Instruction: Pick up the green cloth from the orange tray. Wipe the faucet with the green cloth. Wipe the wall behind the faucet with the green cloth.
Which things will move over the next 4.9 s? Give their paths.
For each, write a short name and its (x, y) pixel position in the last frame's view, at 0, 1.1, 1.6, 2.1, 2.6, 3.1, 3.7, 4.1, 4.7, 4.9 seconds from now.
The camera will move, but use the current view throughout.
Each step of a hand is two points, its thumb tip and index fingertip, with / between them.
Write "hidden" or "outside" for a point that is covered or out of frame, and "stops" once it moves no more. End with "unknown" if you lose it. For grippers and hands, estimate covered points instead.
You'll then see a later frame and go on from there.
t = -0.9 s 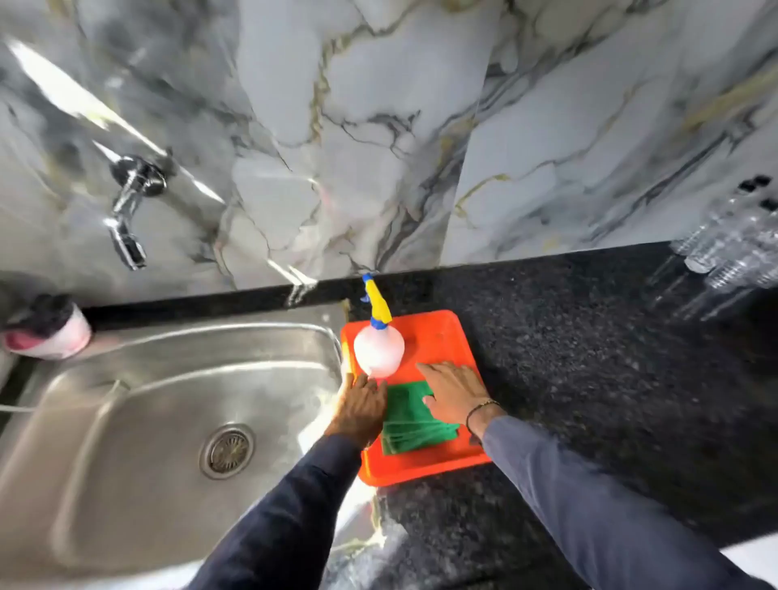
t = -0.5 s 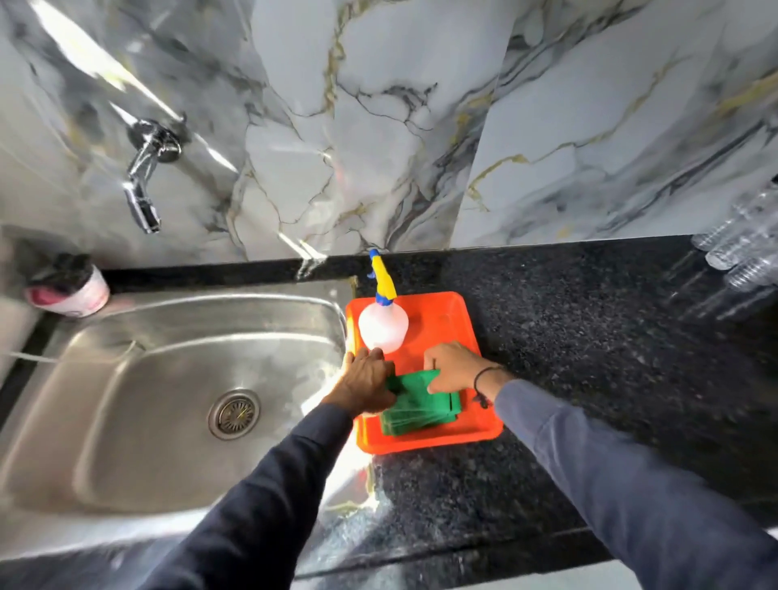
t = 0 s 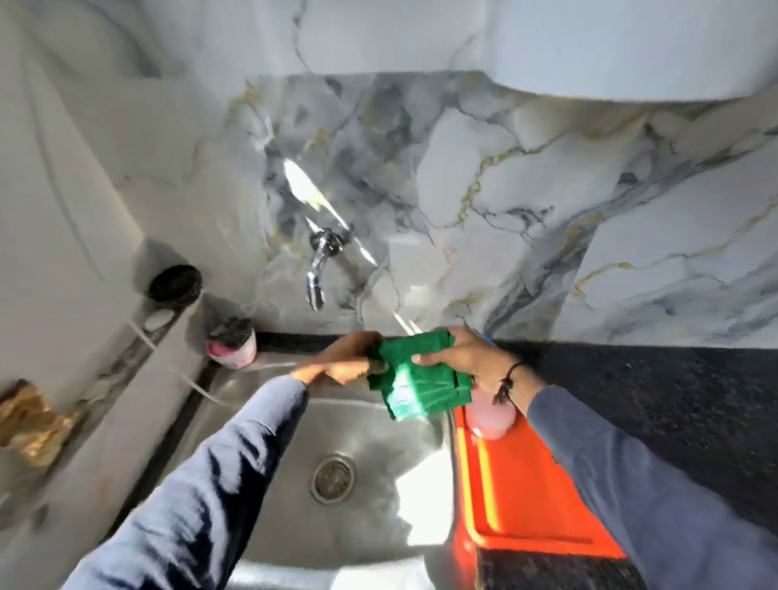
green cloth: (419, 376) (330, 265) (313, 235) (311, 269) (314, 250) (324, 312) (297, 314) (293, 307) (315, 256) (329, 258)
left hand: (377, 370)/(389, 356) (302, 180)/(318, 154) (303, 182)/(317, 154) (304, 182)/(317, 154) (304, 184)/(317, 154) (298, 192)/(310, 158) (283, 301)/(300, 300) (281, 292)/(296, 290) (350, 241)/(313, 237) (333, 240)/(341, 248)
right hand: (415, 364)/(416, 354) (343, 265)/(335, 266) (301, 226)/(307, 234) (300, 283)/(299, 268) (311, 273)/(316, 252) (315, 310)/(324, 297) (299, 278)/(306, 284) (314, 249)/(326, 239) (348, 159)/(323, 121) (347, 160)/(323, 120)

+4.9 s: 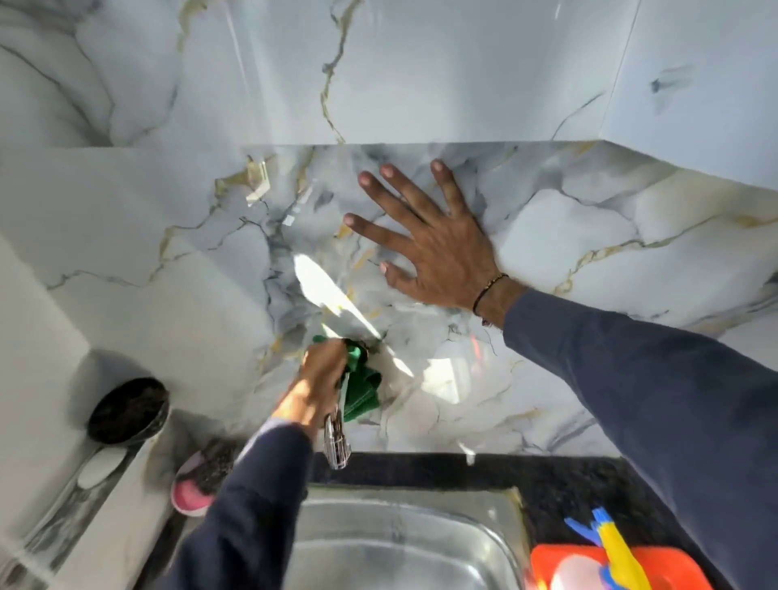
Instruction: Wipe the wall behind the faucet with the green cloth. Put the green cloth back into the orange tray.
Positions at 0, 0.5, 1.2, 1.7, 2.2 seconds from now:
green cloth: (354, 383) (348, 425) (354, 539) outside outside
left hand: (359, 356)/(369, 364) (325, 391)/(341, 419) (331, 519)/(346, 506) (330, 582)/(369, 579) outside
right hand: (384, 251)/(354, 201) (383, 252)/(354, 200) (382, 262)/(354, 203) (370, 556)/(395, 558) outside

